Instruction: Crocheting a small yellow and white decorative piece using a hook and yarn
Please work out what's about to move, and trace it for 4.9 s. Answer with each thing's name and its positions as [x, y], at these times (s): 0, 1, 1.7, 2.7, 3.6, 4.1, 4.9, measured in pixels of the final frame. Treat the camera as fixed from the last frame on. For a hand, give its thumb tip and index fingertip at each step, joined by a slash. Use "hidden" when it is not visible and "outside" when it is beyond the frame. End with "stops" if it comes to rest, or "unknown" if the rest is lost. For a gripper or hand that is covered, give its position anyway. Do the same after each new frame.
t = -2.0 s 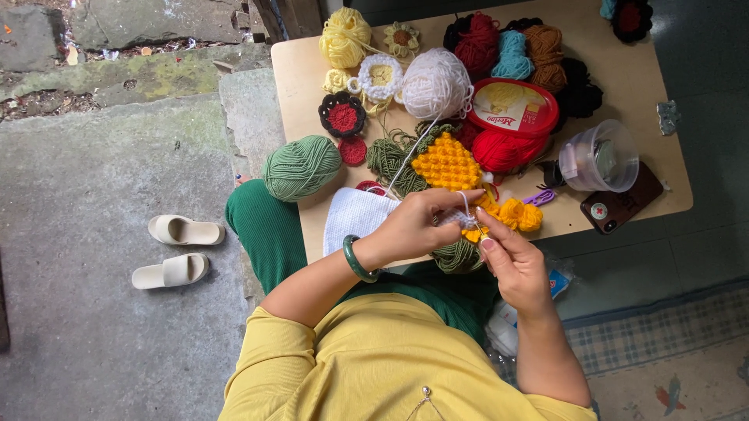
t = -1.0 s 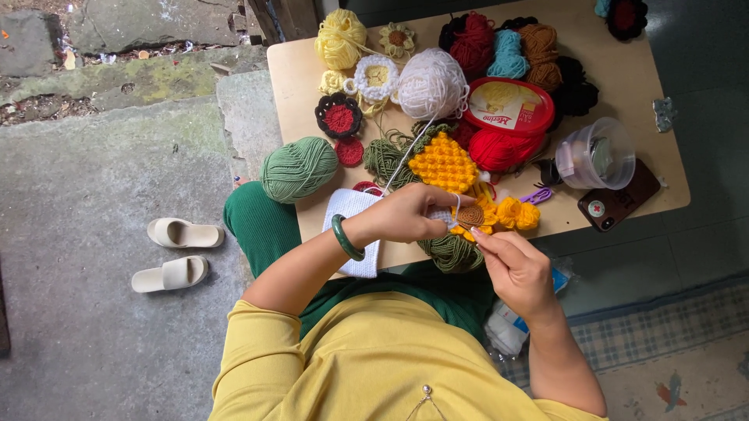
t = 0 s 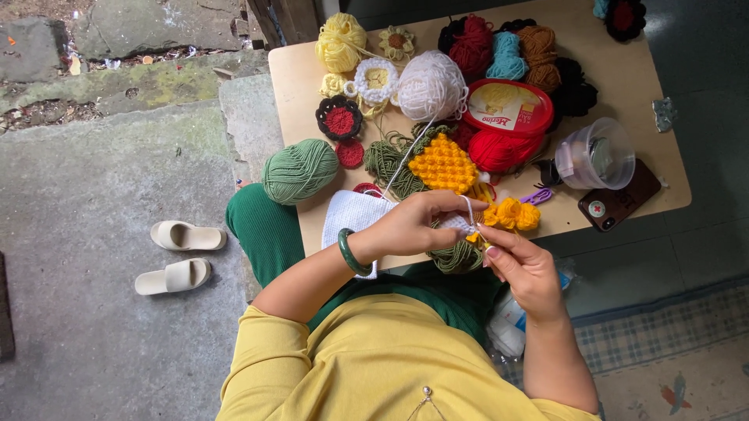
white crocheted piece with strap: [351, 218] [352, 227] [345, 219] [344, 220] [345, 219] [346, 224] [343, 232]
yellow-handled crochet hook: [483, 242] [480, 232] [471, 220] [479, 229] [491, 244] [478, 231] [480, 231]
left hand: [459, 237]/[476, 215] [470, 227]/[481, 191] [455, 224]/[465, 187] [456, 230]/[471, 207] [464, 238]/[481, 216] [461, 235]/[477, 220] [473, 221]/[479, 192]
right hand: [491, 251]/[483, 227] [483, 244]/[477, 223] [492, 236]/[471, 213] [485, 236]/[483, 224] [499, 251]/[491, 229] [495, 254]/[473, 232] [482, 239]/[479, 217]

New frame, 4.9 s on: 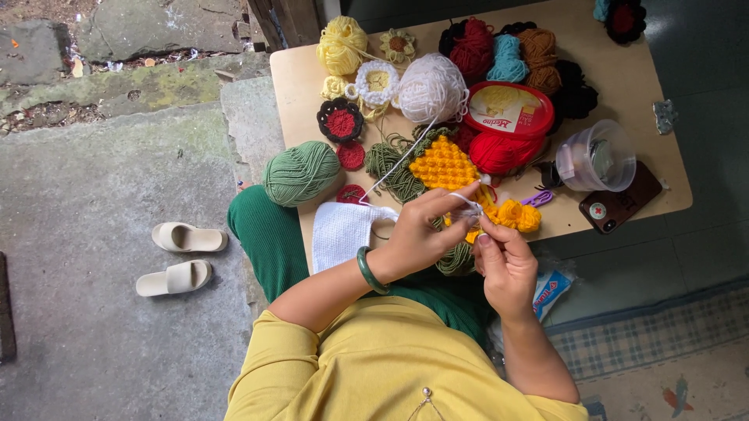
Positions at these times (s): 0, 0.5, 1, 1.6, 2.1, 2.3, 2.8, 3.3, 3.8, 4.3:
yellow-handled crochet hook: [481, 230] [470, 221] [483, 234] [480, 228] [478, 232] [489, 249] [487, 236] [477, 228] [489, 223] [482, 233]
left hand: [474, 221]/[480, 191] [456, 222]/[470, 198] [466, 233]/[478, 212] [468, 230]/[477, 203] [451, 232]/[468, 214] [456, 238]/[473, 221] [468, 234]/[485, 207] [464, 229]/[475, 218] [477, 224]/[484, 219] [469, 235]/[484, 202]
right hand: [484, 238]/[480, 217] [489, 236]/[469, 217] [488, 244]/[477, 219] [485, 234]/[484, 213] [486, 245]/[479, 235] [493, 254]/[485, 238] [491, 249]/[483, 230] [496, 251]/[477, 230] [496, 240]/[488, 214] [493, 251]/[481, 233]

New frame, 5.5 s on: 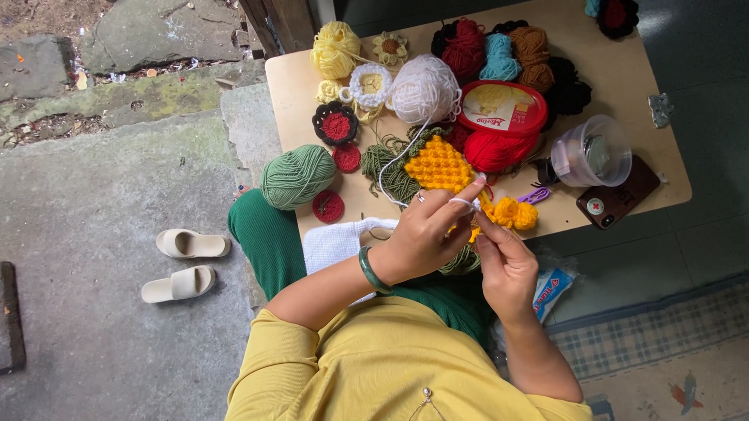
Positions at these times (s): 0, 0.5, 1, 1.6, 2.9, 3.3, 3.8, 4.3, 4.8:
white crocheted piece with strap: [332, 246] [338, 244] [341, 298] [344, 299] [339, 295] [341, 298] [340, 300] [331, 257] [341, 301]
yellow-handled crochet hook: [476, 222] [478, 218] [486, 233] [498, 225] [476, 240] [484, 239] [472, 227] [477, 225] [479, 224]
left hand: [468, 212]/[485, 193] [470, 221]/[478, 179] [460, 225]/[475, 205] [475, 228]/[492, 188] [438, 228]/[462, 204] [462, 239]/[480, 204] [456, 231]/[472, 208] [463, 219]/[485, 191] [467, 229]/[476, 194]
right hand: [480, 236]/[475, 212] [477, 230]/[476, 212] [492, 246]/[482, 225] [504, 237]/[494, 206] [485, 252]/[478, 243] [492, 248]/[482, 226] [490, 248]/[472, 230] [484, 243]/[475, 224] [480, 234]/[475, 217]

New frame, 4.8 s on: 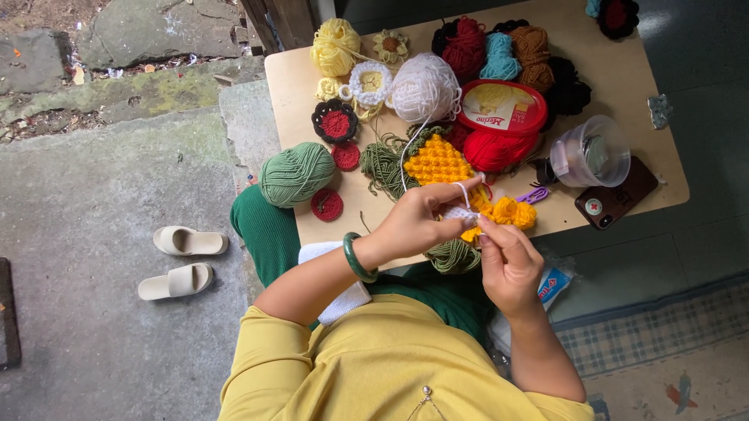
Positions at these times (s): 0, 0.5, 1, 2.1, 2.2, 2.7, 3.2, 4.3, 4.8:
white crocheted piece with strap: [342, 299] [342, 297] [342, 301] [340, 299] [340, 299] [341, 299] [333, 256] [342, 299] [342, 304]
yellow-handled crochet hook: [480, 223] [485, 235] [485, 230] [485, 255] [485, 250] [475, 237] [481, 230] [490, 239] [491, 235]
left hand: [468, 228]/[477, 194] [462, 237]/[478, 216] [474, 227]/[490, 199] [453, 248]/[478, 218] [460, 250]/[484, 219] [459, 240]/[481, 215] [469, 227]/[493, 194] [471, 241]/[493, 206] [482, 240]/[494, 214]
right hand: [480, 233]/[476, 217] [491, 247]/[478, 220] [495, 242]/[487, 219] [495, 263]/[485, 238] [494, 254]/[482, 231] [493, 258]/[476, 238] [489, 250]/[479, 231] [493, 249]/[484, 223] [497, 239]/[499, 216]

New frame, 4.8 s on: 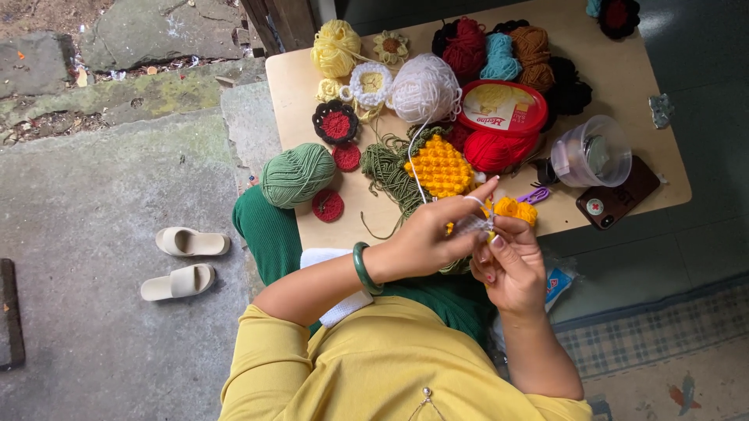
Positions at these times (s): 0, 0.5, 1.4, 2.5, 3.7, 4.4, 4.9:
yellow-handled crochet hook: [491, 234] [480, 239] [476, 232] [465, 227] [473, 233] [484, 247] [467, 236]
left hand: [482, 239]/[494, 213] [441, 236]/[467, 215] [462, 234]/[473, 225] [448, 230]/[465, 216] [451, 230]/[464, 211] [461, 246]/[481, 219] [453, 241]/[467, 222]
right hand: [497, 239]/[499, 215] [485, 253]/[480, 242] [497, 254]/[476, 235] [487, 245]/[465, 228] [478, 241]/[474, 228] [490, 253]/[479, 231] [483, 256]/[465, 235]

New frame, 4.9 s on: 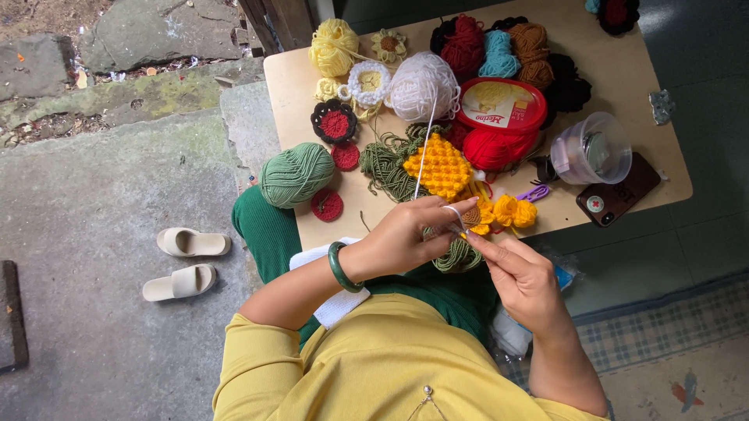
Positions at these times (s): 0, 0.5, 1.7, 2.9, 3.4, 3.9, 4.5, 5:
white crocheted piece with strap: [339, 303] [328, 260] [339, 302] [338, 305] [338, 300] [340, 302] [328, 259] [326, 261]
yellow-handled crochet hook: [466, 235] [472, 230] [478, 246] [475, 242] [470, 241] [483, 247] [468, 231] [470, 229]
left hand: [452, 239]/[466, 220] [459, 230]/[482, 198] [449, 241]/[469, 222] [458, 241]/[474, 216] [440, 242]/[458, 231] [458, 242]/[476, 227] [456, 230]/[479, 204] [460, 223]/[481, 194]
right hand: [482, 254]/[463, 234] [480, 249]/[467, 229] [479, 256]/[467, 233] [483, 245]/[479, 228] [479, 256]/[472, 243] [488, 255]/[479, 236] [484, 251]/[465, 233] [476, 247]/[467, 230]

